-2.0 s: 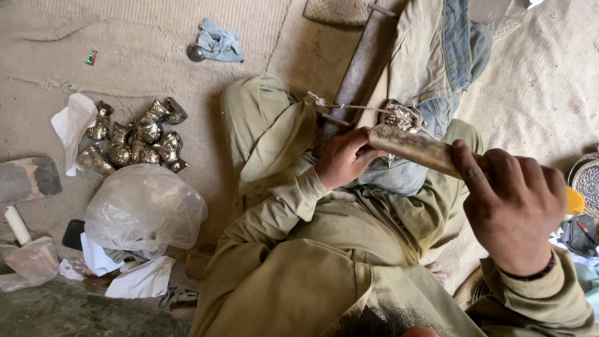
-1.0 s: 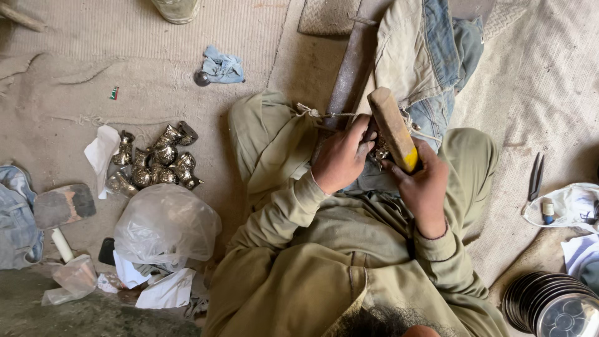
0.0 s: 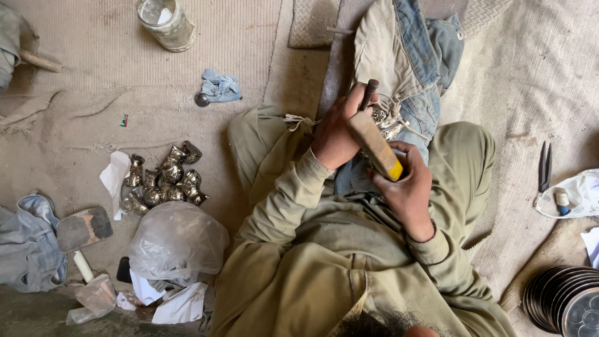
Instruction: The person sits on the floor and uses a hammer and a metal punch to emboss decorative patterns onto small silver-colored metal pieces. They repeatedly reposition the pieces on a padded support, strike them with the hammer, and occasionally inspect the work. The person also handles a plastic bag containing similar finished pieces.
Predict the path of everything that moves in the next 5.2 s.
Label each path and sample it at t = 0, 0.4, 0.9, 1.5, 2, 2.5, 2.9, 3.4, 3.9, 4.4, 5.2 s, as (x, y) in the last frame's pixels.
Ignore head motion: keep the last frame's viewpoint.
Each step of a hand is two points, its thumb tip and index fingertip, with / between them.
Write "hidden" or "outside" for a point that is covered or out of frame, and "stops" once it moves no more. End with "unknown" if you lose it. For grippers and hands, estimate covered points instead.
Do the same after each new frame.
wooden mallet stick with yellow handle: (379, 150) (365, 137) (357, 149) (357, 142) (417, 141) (423, 145) (461, 145) (445, 145) (445, 147) (485, 147) (483, 152)
dark metal punch: (367, 96) (351, 91) (331, 158) (342, 145) (354, 131) (385, 122) (390, 117) (387, 117) (388, 118) (387, 124) (385, 124)
small embossed silver metal piece: (385, 119) (373, 117) (371, 119) (378, 113) (380, 106) stops
left hand: (370, 109)/(372, 96) (356, 107)/(359, 96) (337, 151)/(337, 137) (349, 144)/(354, 130) (369, 136)/(365, 120) (383, 139)/(391, 109) (383, 136)/(396, 103) (379, 137)/(392, 103) (379, 137)/(391, 105) stops
right hand: (371, 169)/(390, 143) (364, 163)/(384, 136) (367, 166)/(392, 124) (380, 168)/(378, 138) (404, 175)/(423, 144) (427, 180)/(442, 140) (451, 175)/(477, 141) (462, 171)/(474, 140) (461, 169)/(472, 143) (464, 167)/(485, 146) (458, 174)/(489, 153)

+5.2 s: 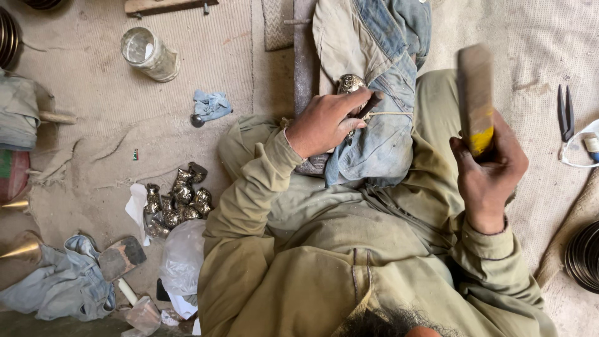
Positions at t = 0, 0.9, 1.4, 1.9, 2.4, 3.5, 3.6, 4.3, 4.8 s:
wooden mallet stick with yellow handle: (478, 112) (448, 127) (434, 129) (378, 129) (407, 124) (400, 144) (404, 142) (436, 135) (431, 134)
dark metal punch: (368, 107) (371, 112) (364, 111) hidden hidden (340, 134) (340, 134) (361, 120) (376, 121)
small embossed silver metal piece: (351, 90) (351, 90) (351, 90) (351, 100) (358, 101) (355, 116) (355, 114) (357, 106) (357, 106)
left hand: (365, 124)/(371, 90) (368, 129)/(376, 96) (362, 126)/(369, 99) (350, 123)/(338, 108) (367, 127)/(342, 101) (355, 144)/(332, 129) (354, 143)/(332, 129) (365, 136)/(367, 110) (372, 142)/(380, 102)
right hand: (457, 142)/(485, 112) (467, 143)/(471, 118) (449, 153)/(461, 121) (364, 165)/(361, 130) (380, 162)/(377, 128) (376, 179)/(376, 143) (378, 180)/(380, 145) (433, 172)/(442, 139) (446, 165)/(446, 127)

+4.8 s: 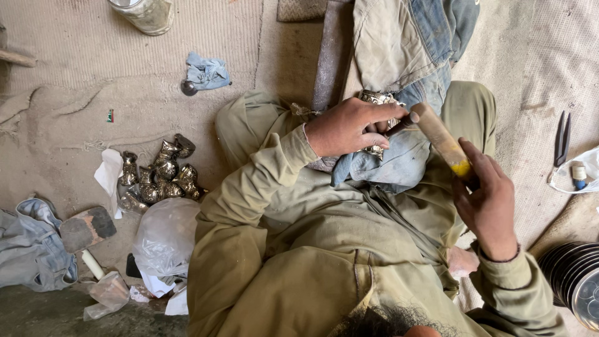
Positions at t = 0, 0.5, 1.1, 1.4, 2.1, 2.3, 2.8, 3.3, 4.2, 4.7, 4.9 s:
wooden mallet stick with yellow handle: (446, 147) (474, 142) (474, 144) (475, 144) (489, 147) (481, 161) (472, 162) (479, 164) (478, 165) (462, 164) (470, 167)
dark metal punch: (397, 127) (403, 123) (402, 126) (403, 126) (400, 126) (399, 130) (415, 131) stops
left hand: (389, 148)/(405, 107) (390, 145)/(406, 106) (393, 145)/(412, 112) (392, 145)/(412, 112) (387, 144)/(405, 110) (387, 149)/(409, 116) (401, 149)/(429, 118) (398, 147)/(428, 118) (397, 147)/(428, 122) (395, 149)/(431, 127) (394, 147)/(430, 127)
right hand: (456, 181)/(465, 143) (498, 170)/(509, 136) (486, 164)/(502, 133) (489, 168)/(495, 134) (491, 170)/(507, 143) (484, 173)/(498, 165) (459, 185)/(478, 163) (467, 184)/(484, 167) (460, 190)/(480, 163) (456, 184)/(478, 163) (458, 184)/(483, 164)

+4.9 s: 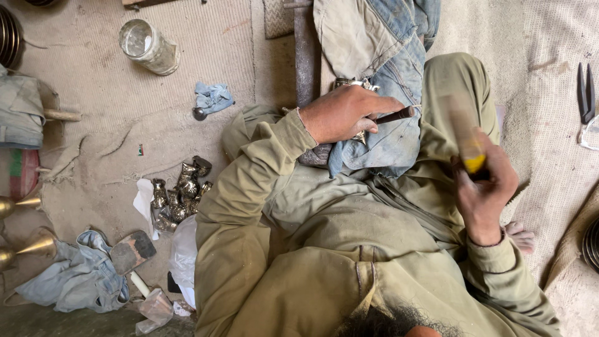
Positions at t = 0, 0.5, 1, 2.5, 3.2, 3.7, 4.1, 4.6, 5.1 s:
wooden mallet stick with yellow handle: (468, 140) (481, 137) (440, 143) (443, 134) (453, 142) (451, 149) (453, 146) (461, 138) (451, 138)
dark metal punch: (393, 116) (391, 118) (387, 124) hidden hidden (337, 139) hidden hidden hidden
left hand: (378, 133)/(407, 107) (378, 133)/(402, 103) (376, 137)/(405, 114) (350, 140)/(342, 129) (348, 138)/(341, 131) (350, 139)/(339, 127) (354, 138)/(349, 128) stops
right hand: (460, 161)/(480, 135) (466, 162)/(478, 133) (466, 176)/(466, 145) (455, 133)/(437, 107) (439, 145)/(418, 121) (451, 147)/(429, 124) (451, 143)/(430, 123) (462, 140)/(440, 112) (455, 141)/(433, 109)

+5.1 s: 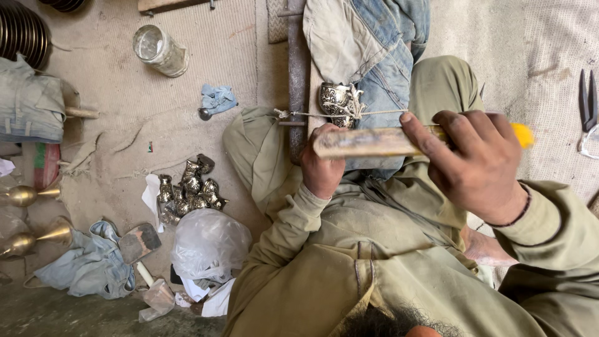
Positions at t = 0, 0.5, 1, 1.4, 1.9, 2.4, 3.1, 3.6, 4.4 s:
wooden mallet stick with yellow handle: (423, 140) (435, 130) (416, 139) (404, 156) (417, 147) (431, 117) (427, 96) (429, 108) (427, 112)
dark metal punch: hidden (328, 136) (328, 141) (328, 145) (325, 136) (321, 126) (341, 120) (343, 122) (343, 126)
left hand: (343, 142)/(341, 130) (345, 135)/(335, 126) (345, 142)/(343, 134) (349, 140)/(337, 132) (347, 146)/(333, 140) (339, 130)/(324, 118) (355, 131)/(348, 108) (358, 132)/(347, 113) (356, 137)/(350, 116)
right hand: (429, 144)/(404, 112) (433, 133)/(409, 106) (404, 140)/(382, 122) (411, 149)/(384, 127) (399, 152)/(383, 128) (452, 131)/(433, 86) (451, 108)/(423, 80) (444, 107)/(410, 80) (443, 113)/(407, 86)

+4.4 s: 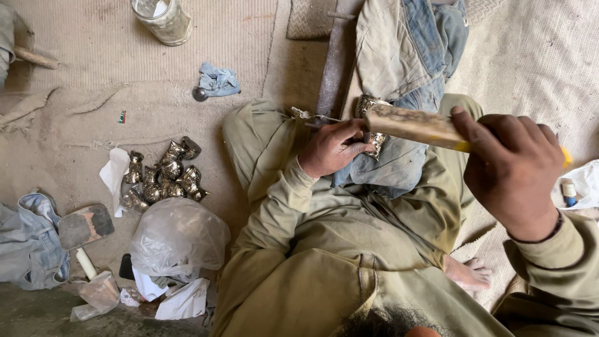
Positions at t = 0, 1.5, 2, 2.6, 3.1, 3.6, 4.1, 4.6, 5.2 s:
wooden mallet stick with yellow handle: (465, 137) (459, 137) (469, 150) (466, 151) (469, 145) (462, 143) (461, 150) (459, 142) (472, 142)
dark metal punch: (363, 135) (360, 132) (364, 136) (364, 137) (366, 135) (368, 134) (366, 136) (363, 134) (351, 129)
left hand: (373, 148)/(373, 126) (370, 146)/(366, 127) (373, 145)/(372, 126) (371, 149)/(374, 126) (368, 149)/(374, 124) (368, 149)/(377, 125) (371, 149)/(373, 130) (367, 145)/(372, 123) (364, 142)/(362, 122)
right hand: (476, 141)/(455, 109) (468, 143)/(448, 112) (478, 160)/(473, 126) (475, 154)/(465, 126) (477, 156)/(478, 122) (476, 158)/(465, 126) (475, 157)/(469, 125) (467, 148)/(458, 119) (467, 147)/(461, 117)

